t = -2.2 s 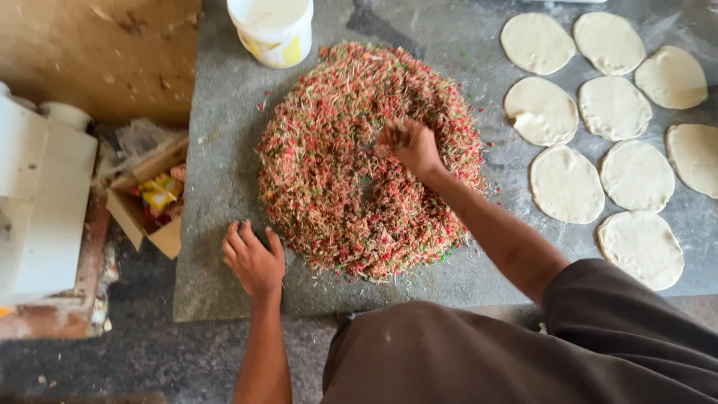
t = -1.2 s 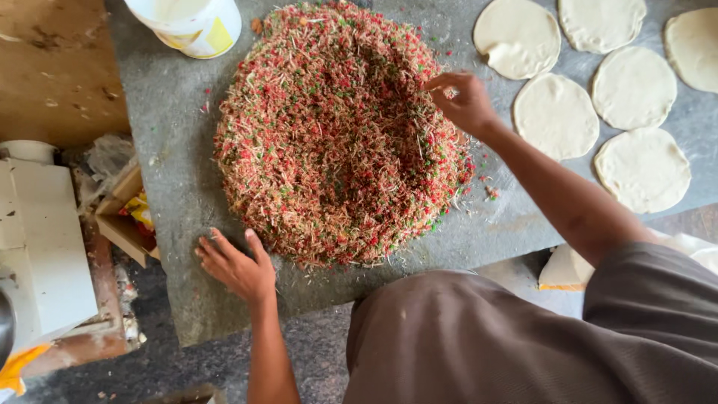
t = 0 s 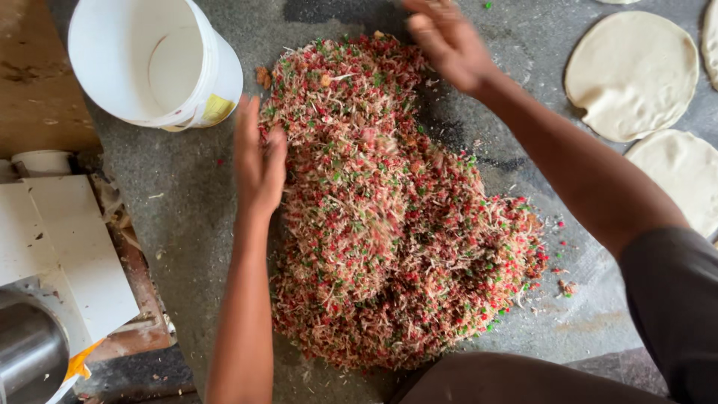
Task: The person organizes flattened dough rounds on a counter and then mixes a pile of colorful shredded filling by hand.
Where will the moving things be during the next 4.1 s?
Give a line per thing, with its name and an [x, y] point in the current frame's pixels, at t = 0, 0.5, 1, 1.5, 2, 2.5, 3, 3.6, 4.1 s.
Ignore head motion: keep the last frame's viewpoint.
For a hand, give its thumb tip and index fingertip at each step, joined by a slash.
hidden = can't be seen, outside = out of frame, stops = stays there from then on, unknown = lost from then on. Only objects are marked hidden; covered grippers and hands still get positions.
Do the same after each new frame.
pile of colorful shredded filling: [381, 213] [390, 216] [379, 271] [381, 263] [329, 307] [342, 257] [330, 280] [292, 228] [276, 219]
left hand: [273, 134]/[251, 99] [282, 149]/[314, 119] [249, 209]/[303, 194] [324, 245]/[317, 211] [254, 350]/[255, 311] [287, 284]/[301, 258] [283, 340]/[267, 293] [178, 315]/[149, 312] [182, 306]/[158, 305]
right hand: [419, 28]/[408, 2] [399, 73]/[362, 94] [432, 148]/[397, 162] [418, 199]/[395, 196] [425, 267]/[430, 228] [403, 242]/[374, 231] [411, 373]/[426, 307] [312, 206]/[281, 150] [291, 219]/[275, 178]

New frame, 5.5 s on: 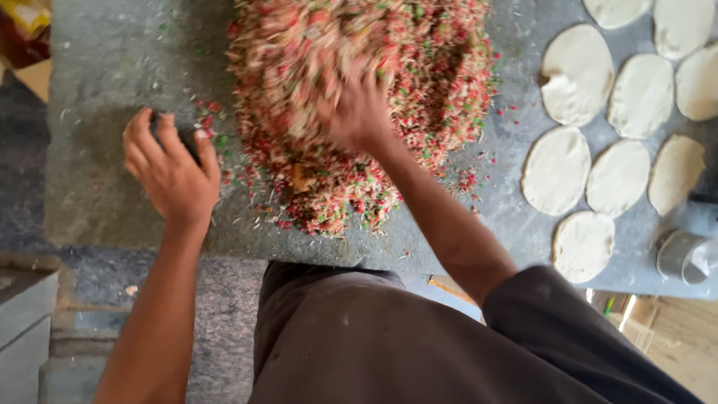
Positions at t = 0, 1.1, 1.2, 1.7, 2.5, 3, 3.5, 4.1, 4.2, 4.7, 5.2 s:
pile of colorful shredded filling: [357, 95] [372, 126] [360, 127] [349, 133] [388, 164] [391, 142] [412, 133] [438, 118] [433, 121] [433, 135] [427, 150]
left hand: [194, 137]/[171, 123] [197, 155]/[167, 138] [190, 158]/[159, 142] [187, 163]/[160, 152] [209, 156]/[181, 140] [216, 172]/[187, 153] [304, 63]/[264, 18] outside outside [357, 3]/outside [381, 66]/[372, 45]
right hand: [312, 102]/[320, 67] [332, 84]/[337, 90] [326, 152]/[337, 146] [308, 98]/[329, 59] [448, 102]/[460, 105] [451, 181]/[433, 176] [535, 101]/[554, 82] outside outside [534, 56]/[522, 44] [527, 118]/[522, 104]

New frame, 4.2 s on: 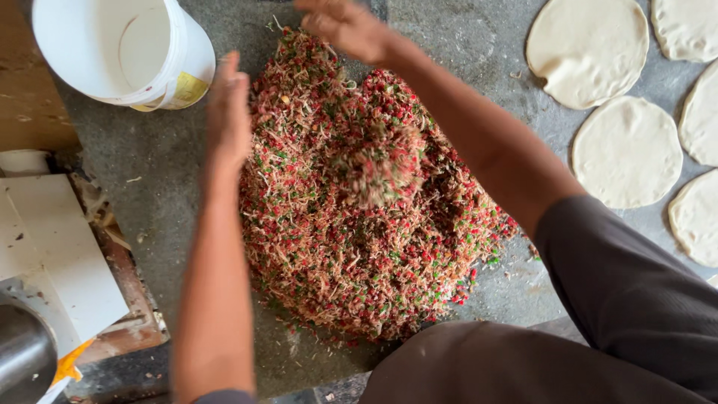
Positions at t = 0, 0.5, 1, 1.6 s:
pile of colorful shredded filling: [365, 196] [359, 227] [364, 241] [340, 235]
left hand: [240, 71]/[238, 54] [218, 197]/[200, 174] [267, 224]/[262, 196] [295, 254]/[290, 234]
right hand: [305, 28]/[300, 16] [403, 98]/[392, 84] [434, 159]/[433, 133] [388, 195]/[354, 192]

